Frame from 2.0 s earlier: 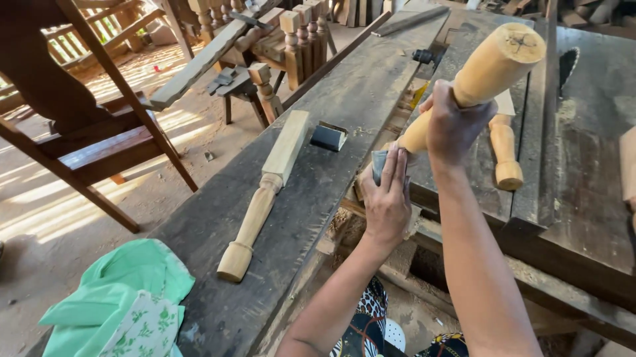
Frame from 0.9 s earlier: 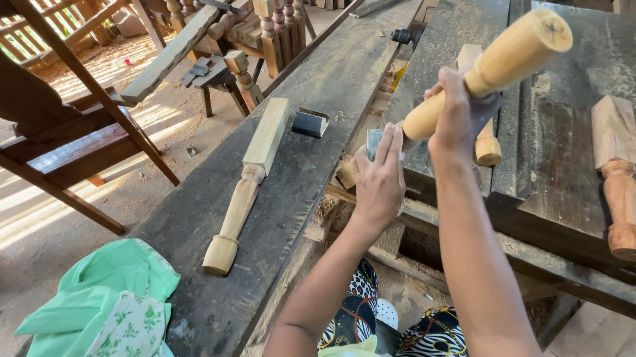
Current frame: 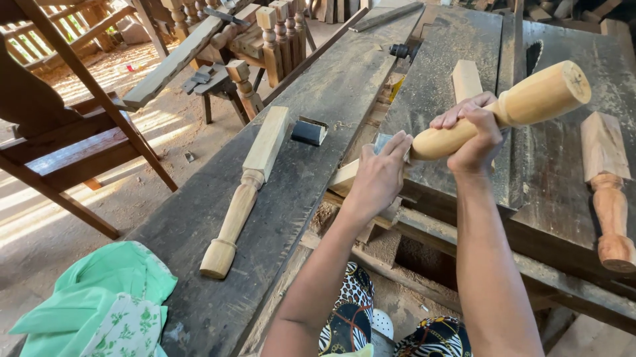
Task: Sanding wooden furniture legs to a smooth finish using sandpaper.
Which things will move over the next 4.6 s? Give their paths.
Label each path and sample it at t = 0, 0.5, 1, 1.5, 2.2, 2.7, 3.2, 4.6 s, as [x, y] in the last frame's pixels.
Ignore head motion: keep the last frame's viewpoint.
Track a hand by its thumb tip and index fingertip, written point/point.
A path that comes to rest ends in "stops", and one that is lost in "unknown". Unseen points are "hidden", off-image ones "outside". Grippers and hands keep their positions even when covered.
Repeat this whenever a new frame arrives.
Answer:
pale turned wooden furniture leg: [445, 140] [440, 142] [437, 145] [421, 144] [412, 142] hidden hidden [454, 156]
small folded blue-gray sandpaper: [384, 144] [382, 159] [379, 160] [369, 160] [360, 153] [336, 154] [352, 150] [392, 169]
left hand: [400, 162]/[407, 138] [400, 179]/[404, 148] [398, 177]/[402, 147] [392, 177]/[393, 149] [383, 170]/[381, 143] [365, 172]/[356, 144] [374, 166]/[371, 141] [416, 186]/[414, 158]
right hand: [470, 107]/[473, 111] [465, 104]/[477, 100] [462, 109]/[472, 109] [447, 113]/[456, 111] [433, 108]/[441, 108] unknown

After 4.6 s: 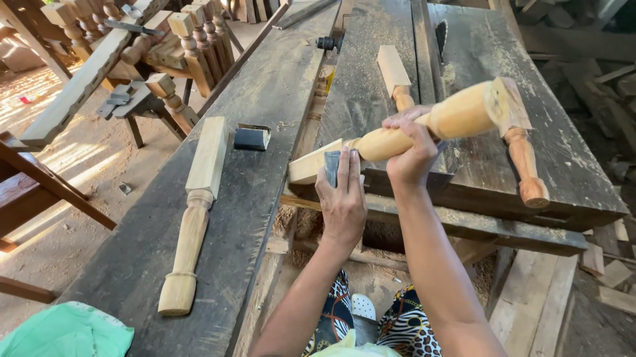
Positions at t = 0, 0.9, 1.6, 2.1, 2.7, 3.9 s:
pale turned wooden furniture leg: [388, 143] [386, 145] [390, 147] [390, 144] [394, 144] [395, 156]
small folded blue-gray sandpaper: [333, 166] [331, 149] [335, 165] [335, 162] [340, 169] [339, 171]
left hand: [360, 177]/[352, 150] [343, 173]/[350, 141] [348, 184]/[353, 151] [349, 181]/[354, 149] [356, 185]/[359, 155] [358, 188]/[358, 162]
right hand: [407, 120]/[412, 116] [409, 123]/[410, 123] [412, 124]/[413, 123] [412, 121]/[412, 120] [416, 119]/[417, 122] [424, 130]/[434, 131]

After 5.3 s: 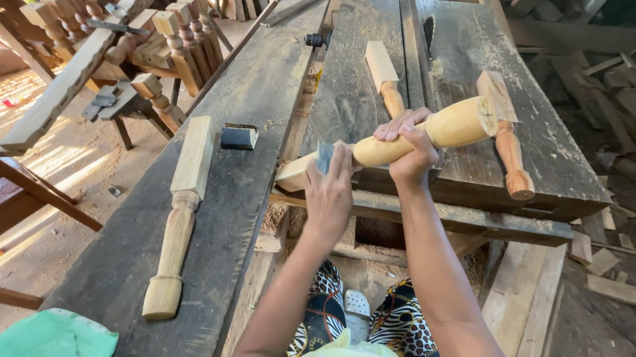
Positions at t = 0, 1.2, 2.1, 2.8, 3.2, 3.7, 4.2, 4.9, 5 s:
small folded blue-gray sandpaper: [325, 157] [324, 165] [321, 139] [322, 166] [328, 138] [327, 158] [330, 166] [324, 133] [321, 130]
left hand: [338, 179]/[345, 148] [336, 188]/[343, 153] [338, 161]/[344, 136] [340, 184]/[341, 152] [338, 158]/[349, 136] [341, 177]/[343, 145] [343, 183]/[348, 150] [320, 139]/[323, 125] [317, 137]/[319, 122]
right hand: [408, 128]/[408, 130] [406, 126]/[405, 128] [409, 122]/[404, 129] [401, 112]/[406, 112] [406, 117]/[410, 116] [404, 123]/[408, 122] [409, 126]/[411, 124] [420, 136]/[417, 134] [408, 128]/[405, 126]

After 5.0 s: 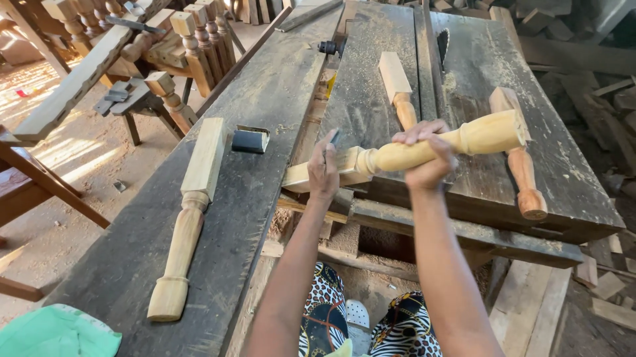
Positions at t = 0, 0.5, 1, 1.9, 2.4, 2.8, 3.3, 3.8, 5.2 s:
pale turned wooden furniture leg: [399, 156] [403, 158] [405, 163] [401, 184] [397, 166] [394, 158] [376, 139] [354, 119] [334, 108]
small folded blue-gray sandpaper: [334, 138] [330, 140] [330, 141] [323, 156] [361, 170] [352, 161] [333, 162] [305, 152] [293, 147]
left hand: [330, 145]/[332, 130] [324, 145]/[326, 131] [323, 150]/[323, 136] [325, 163]/[323, 146] [360, 185]/[366, 162] [345, 182]/[356, 156] [335, 181]/[343, 151] [330, 163]/[323, 139] [320, 152]/[314, 131]
right hand: [426, 142]/[422, 140] [366, 167]/[372, 149] [372, 155]/[378, 151] [376, 188]/[383, 166] [375, 177]/[379, 156] [438, 125]/[449, 125] [383, 97]/[389, 104] [347, 76]/[349, 85] [335, 52]/[350, 56]

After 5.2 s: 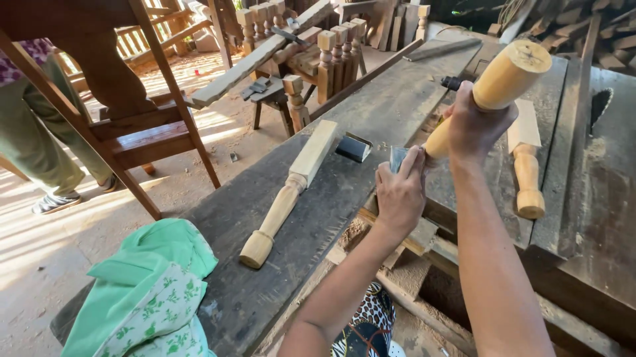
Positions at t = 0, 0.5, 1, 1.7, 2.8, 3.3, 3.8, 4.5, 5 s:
pale turned wooden furniture leg: [449, 133] [449, 133] [450, 133] [447, 131] [459, 138] [464, 141] [458, 142] [461, 141] [469, 139]
small folded blue-gray sandpaper: [397, 159] [399, 151] [399, 149] [398, 152] [407, 151] [408, 145] [400, 151] [406, 144] [406, 148]
right hand: [468, 82]/[483, 88] [470, 86]/[493, 89] [468, 83]/[486, 89] [462, 84]/[477, 87] [486, 90]/[514, 89] [479, 102]/[491, 100] [467, 105]/[478, 102] [468, 108]/[475, 105] [477, 111]/[488, 107]

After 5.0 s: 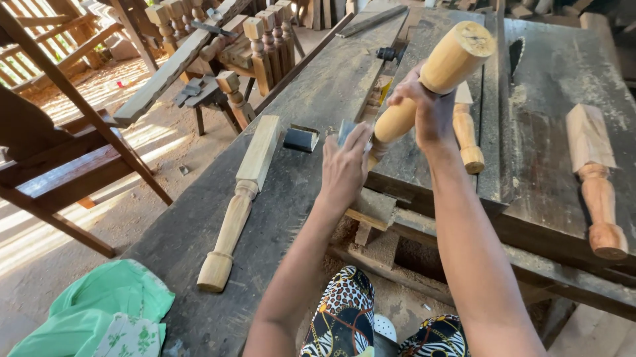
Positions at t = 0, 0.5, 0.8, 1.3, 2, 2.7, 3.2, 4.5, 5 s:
pale turned wooden furniture leg: [401, 115] [420, 128] [411, 131] [379, 119] [369, 119] [365, 117] [366, 117] [384, 123] [391, 139]
small folded blue-gray sandpaper: [347, 132] [361, 154] [356, 154] [332, 147] [328, 153] [326, 138] [327, 145] [338, 160] [343, 167]
left hand: [362, 153]/[369, 128] [380, 171]/[381, 143] [379, 169]/[378, 142] [355, 156]/[354, 140] [352, 157]/[349, 139] [350, 147]/[347, 128] [352, 151]/[347, 132] [360, 173]/[357, 147] [362, 181]/[361, 154]
right hand: [404, 86]/[413, 80] [439, 83]/[446, 89] [423, 84]/[425, 97] [375, 78]/[378, 83] [362, 76]/[366, 80] [361, 73]/[361, 81] [365, 68]/[365, 82] [386, 83]/[392, 86] [398, 107]/[406, 106]

